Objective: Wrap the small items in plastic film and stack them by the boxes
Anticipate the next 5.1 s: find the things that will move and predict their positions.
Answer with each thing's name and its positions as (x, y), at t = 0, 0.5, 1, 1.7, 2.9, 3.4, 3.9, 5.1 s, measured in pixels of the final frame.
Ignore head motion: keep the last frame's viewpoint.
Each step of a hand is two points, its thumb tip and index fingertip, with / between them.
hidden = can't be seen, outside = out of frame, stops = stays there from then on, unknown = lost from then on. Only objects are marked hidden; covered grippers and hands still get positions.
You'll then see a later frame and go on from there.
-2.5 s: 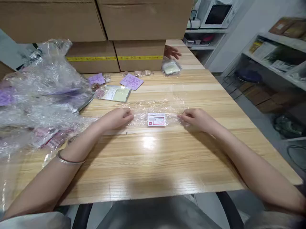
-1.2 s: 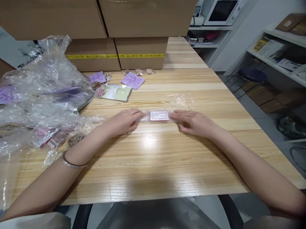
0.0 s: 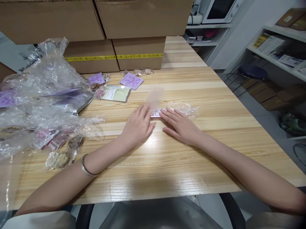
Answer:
small white and pink box: (157, 113) (160, 113) (162, 112) hidden hidden (166, 64) stops
clear plastic film sheet: (163, 110) (166, 111) (168, 109) (158, 106) hidden (166, 62) stops
clear plastic film sheet: (50, 67) (50, 67) (50, 67) (50, 67) (50, 67) (50, 67) (49, 68) (164, 112)
left hand: (155, 123)/(152, 111) (162, 112)/(156, 97) (159, 117)/(163, 110) (158, 115)/(163, 105) (151, 110)/(154, 101) (112, 79)/(110, 60) (87, 78)/(76, 76) unknown
right hand: (164, 128)/(158, 114) (178, 119)/(177, 102) (172, 120)/(178, 123) (161, 122)/(153, 115) unknown

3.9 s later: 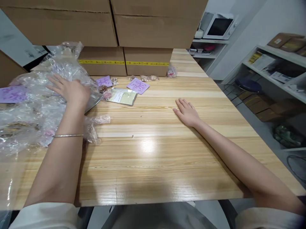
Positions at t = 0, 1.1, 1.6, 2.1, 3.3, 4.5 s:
clear plastic film sheet: (65, 69) (174, 117) (179, 120) (177, 138) (161, 136) (172, 147)
green and silver pouch: (122, 97) (122, 97) (122, 97) (122, 97) (121, 95) (166, 120)
right hand: (174, 109)/(176, 100) (200, 101)/(172, 107) (173, 120)/(182, 96) (199, 121)/(207, 109) (121, 104)/(124, 93) (171, 122)/(167, 115)

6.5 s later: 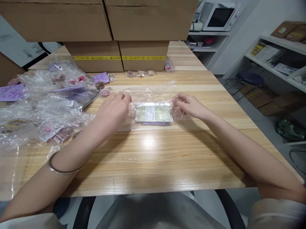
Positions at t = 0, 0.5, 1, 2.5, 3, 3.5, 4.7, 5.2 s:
clear plastic film sheet: (152, 108) (143, 106) (151, 110) (146, 107) (154, 108) (156, 103) (155, 114) (153, 111)
green and silver pouch: (153, 113) (154, 110) (161, 122) (160, 114) (159, 116) (159, 108) (158, 115) (156, 112)
purple patterned sachet: (156, 123) (161, 119) (167, 130) (162, 113) (160, 114) (161, 105) (157, 125) (153, 121)
left hand: (129, 108)/(133, 106) (149, 124)/(154, 112) (151, 133)/(160, 124) (127, 99)/(125, 89) (134, 126)/(144, 112) unknown
right hand: (175, 104)/(172, 104) (161, 92)/(154, 88) (159, 74)/(157, 65) (173, 112)/(175, 113) (182, 128)/(169, 110) (187, 109)/(180, 113) (167, 133)/(163, 113) (162, 126)/(158, 114)

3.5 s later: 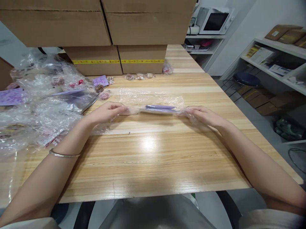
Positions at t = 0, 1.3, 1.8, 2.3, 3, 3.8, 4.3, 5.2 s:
clear plastic film sheet: (155, 106) (154, 115) (152, 112) (160, 112) (161, 113) (161, 114) (184, 78) (179, 71)
green and silver pouch: (158, 110) (157, 116) (155, 114) (159, 114) (160, 115) (162, 116) (184, 79) (179, 72)
purple patterned sachet: (160, 107) (157, 126) (153, 123) (159, 124) (164, 124) (165, 119) (184, 76) (179, 70)
right hand: (186, 110)/(179, 115) (166, 135)/(162, 115) (162, 128)/(157, 116) (161, 127)/(158, 117) (171, 115)/(166, 106) (170, 122)/(163, 113) (188, 77)/(186, 81) (171, 98)/(175, 91)

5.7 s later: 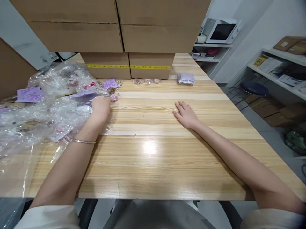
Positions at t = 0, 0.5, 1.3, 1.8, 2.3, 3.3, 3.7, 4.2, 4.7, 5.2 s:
clear plastic film sheet: hidden hidden (157, 114) (166, 119) (166, 120) (172, 124) (170, 124) (166, 123) stops
small pink item in clear packet: (114, 98) (114, 98) (114, 98) (114, 98) (114, 98) (114, 98) (114, 98) (119, 99) (126, 91) (161, 121)
small purple-pink item in clear packet: hidden hidden hidden (152, 125) (155, 126) (155, 126) (154, 127) (121, 100) (128, 90) (165, 121)

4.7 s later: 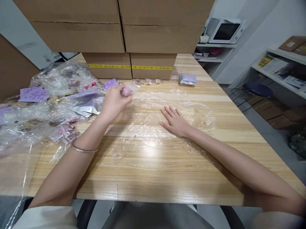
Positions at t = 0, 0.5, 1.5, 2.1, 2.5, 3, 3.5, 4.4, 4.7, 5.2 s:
clear plastic film sheet: (165, 124) (165, 124) (165, 124) (169, 122) (167, 116) (166, 113) (164, 112) stops
small pink item in clear packet: (127, 92) (162, 122) (165, 124) (161, 126) (161, 126) (161, 126) (157, 123) (155, 117) stops
small purple-pink item in clear packet: (129, 90) (165, 122) (168, 124) (172, 126) (172, 126) (172, 126) (171, 123) (170, 118) (167, 118) (167, 117)
left hand: (132, 100)/(131, 98) (163, 129)/(165, 117) (166, 126)/(167, 119) (150, 143)/(159, 125) (150, 149)/(148, 135) (131, 117)/(130, 115) (149, 128)/(155, 117) (132, 110)/(130, 116) (132, 112)/(130, 112) (133, 121)/(140, 114)
right hand: (159, 123)/(161, 109) (179, 128)/(176, 124) (182, 147)/(178, 144) (198, 139)/(188, 139) (204, 127)/(195, 125) (202, 118)/(201, 116) (189, 126)/(180, 110) (199, 115)/(196, 121) (194, 115)/(200, 118) (193, 122)/(184, 116)

